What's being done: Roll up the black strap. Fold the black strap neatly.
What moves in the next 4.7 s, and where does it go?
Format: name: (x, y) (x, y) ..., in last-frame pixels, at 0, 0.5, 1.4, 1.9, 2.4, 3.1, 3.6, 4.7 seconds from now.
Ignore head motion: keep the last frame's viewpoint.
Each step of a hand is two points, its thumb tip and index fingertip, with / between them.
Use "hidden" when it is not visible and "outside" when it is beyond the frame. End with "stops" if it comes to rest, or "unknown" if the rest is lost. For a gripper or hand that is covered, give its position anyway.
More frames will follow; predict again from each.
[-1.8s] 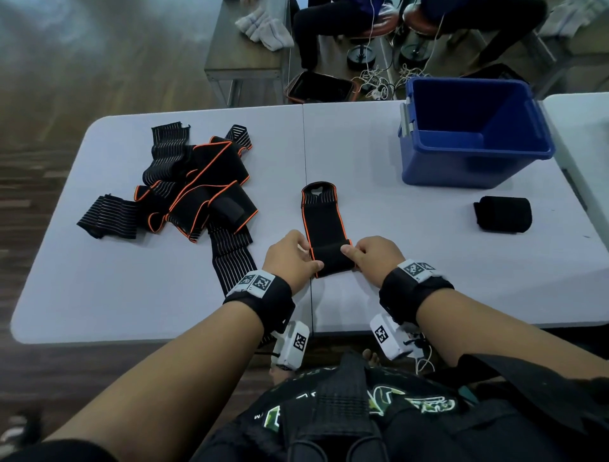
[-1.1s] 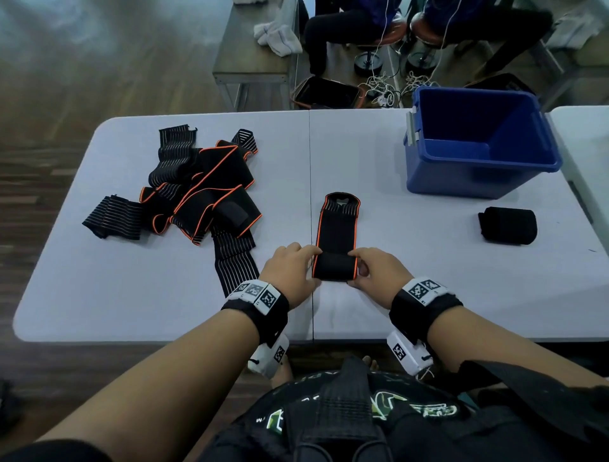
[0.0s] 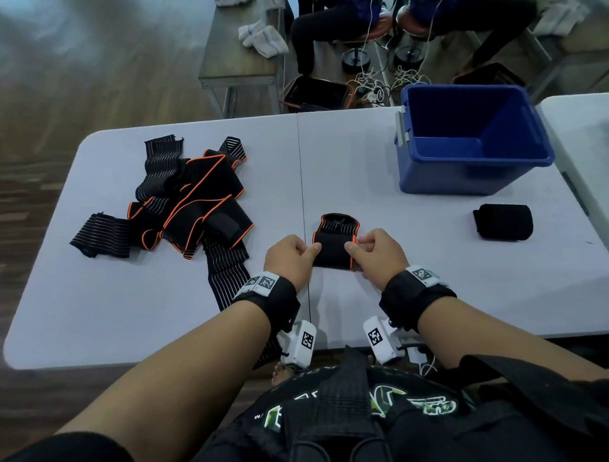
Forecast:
black strap with orange trim: (335, 246) (398, 231) (441, 218) stops
black strap with thin white stripes: (226, 267) (226, 267) (226, 267) (229, 284) (238, 270) (229, 248) (239, 249) (228, 250)
left hand: (315, 242)/(307, 255) (390, 240)/(387, 229) (357, 262)/(351, 246) (266, 363)/(254, 321) (242, 319)/(244, 311) (91, 243)/(94, 239) (85, 242)/(66, 232) (98, 256)/(99, 251)
right hand: (346, 242)/(358, 246) (432, 240)/(430, 237) (400, 253)/(398, 248) (307, 301)/(307, 299) (271, 312)/(268, 307) (202, 256)/(209, 266) (199, 254)/(203, 261) (189, 262)/(190, 266)

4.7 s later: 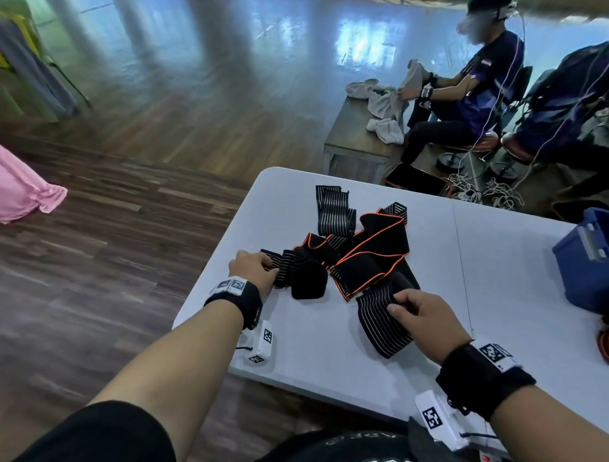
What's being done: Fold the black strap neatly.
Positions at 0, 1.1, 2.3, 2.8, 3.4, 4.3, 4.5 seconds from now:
black strap with thin white stripes: (384, 303) (447, 263) outside outside outside (508, 334) (499, 326)
left hand: (273, 270)/(273, 266) (331, 147)/(341, 137) outside outside outside (459, 244)/(468, 239) (459, 244)/(459, 235)
right hand: (391, 306)/(392, 310) (471, 190)/(464, 173) outside outside outside (525, 414)/(527, 399) (519, 412)/(517, 397)

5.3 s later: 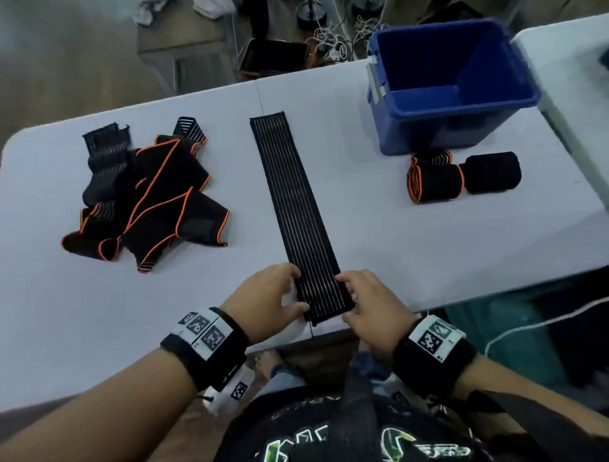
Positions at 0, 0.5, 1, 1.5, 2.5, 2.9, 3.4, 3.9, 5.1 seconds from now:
black strap with thin white stripes: (297, 211) (299, 223) (298, 221) (298, 219) (300, 230) (299, 229) (297, 222) stops
left hand: (308, 303)/(300, 275) (308, 340)/(300, 305) (295, 322)/(298, 305) (299, 298)/(292, 279) (298, 289)/(298, 294) (304, 294)/(301, 294) (295, 300)/(286, 267) (286, 275)/(281, 267) (285, 279)/(286, 267)
right hand: (347, 313)/(334, 277) (347, 320)/(328, 290) (336, 304)/(326, 293) (328, 286)/(340, 299) (322, 291)/(322, 280) (319, 288)/(321, 288) (324, 294)/(318, 283) (324, 274)/(326, 257) (330, 265)/(328, 275)

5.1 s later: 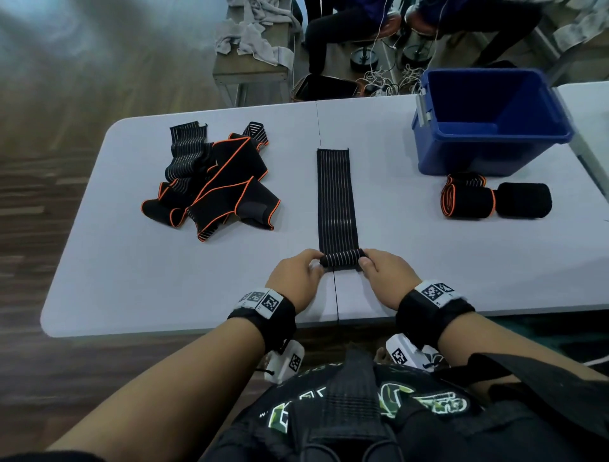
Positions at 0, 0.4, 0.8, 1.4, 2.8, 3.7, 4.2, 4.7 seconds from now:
black strap with thin white stripes: (337, 213) (335, 227) (336, 227) (332, 232) (332, 236) (330, 247) (331, 244) (325, 246)
left hand: (320, 263)/(322, 254) (319, 262)/(313, 280) (322, 266)/(322, 256) (324, 262)/(317, 273) (322, 274)/(320, 246) (312, 256)/(313, 249) (322, 262)/(314, 249) (309, 237)/(301, 247)
right hand: (362, 257)/(359, 267) (360, 258)/(369, 282) (360, 262)/(359, 252) (359, 261)/(357, 270) (351, 272)/(354, 244) (355, 255)/(360, 249) (347, 263)/(347, 242) (341, 237)/(352, 244)

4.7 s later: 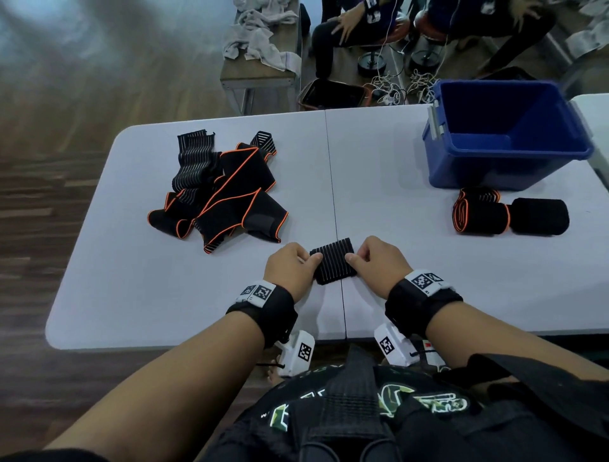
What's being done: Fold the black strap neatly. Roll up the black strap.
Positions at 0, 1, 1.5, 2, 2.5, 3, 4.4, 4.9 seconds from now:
black strap with thin white stripes: (333, 261) (428, 220) stops
black strap with orange trim: (239, 214) (239, 214) (239, 214) (241, 216) (248, 222) (247, 230) (307, 224) (296, 115)
black strap with orange trim: (241, 172) (241, 172) (241, 172) (241, 172) (241, 172) (241, 172) (241, 172) (214, 154)
left hand: (317, 251)/(309, 262) (417, 225)/(408, 216) (369, 230)/(370, 225) (221, 239)/(200, 224) (232, 258)/(221, 250) (216, 245)/(219, 240) (188, 157)/(183, 149) outside
right hand: (350, 252)/(361, 260) (448, 239)/(457, 225) (425, 234)/(423, 228) (305, 242)/(304, 240) (273, 248)/(272, 251) (239, 242)/(241, 230) (294, 186)/(290, 183) (285, 9)/outside

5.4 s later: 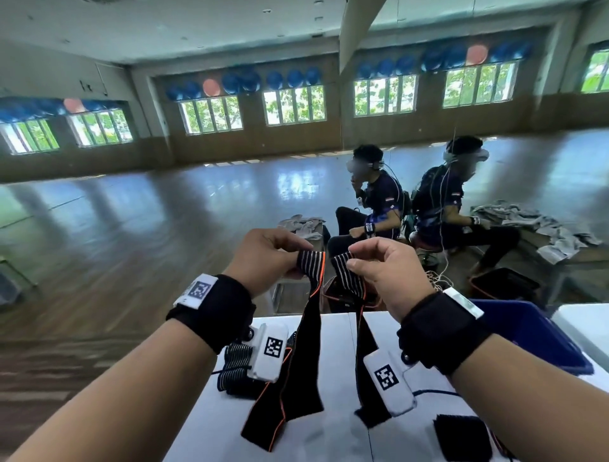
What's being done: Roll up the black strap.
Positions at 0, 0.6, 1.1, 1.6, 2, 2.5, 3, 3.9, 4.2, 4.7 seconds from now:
black strap with orange trim: (366, 343) (369, 343) (375, 346) (387, 388) (391, 376) (367, 377) outside (364, 446) stops
black strap with orange trim: (304, 357) (298, 373) stops
left hand: (306, 258)/(309, 253) (329, 263)/(347, 258) (349, 280)/(348, 245) (361, 292)/(351, 278) (374, 347)/(378, 307) (345, 331)/(344, 300) (345, 404)/(349, 380) (334, 403)/(341, 391) outside outside
right hand: (347, 264)/(349, 254) (365, 268)/(371, 263) (384, 270)/(371, 259) (381, 300)/(384, 280) (392, 294)/(394, 281) outside/(363, 416) outside outside outside outside

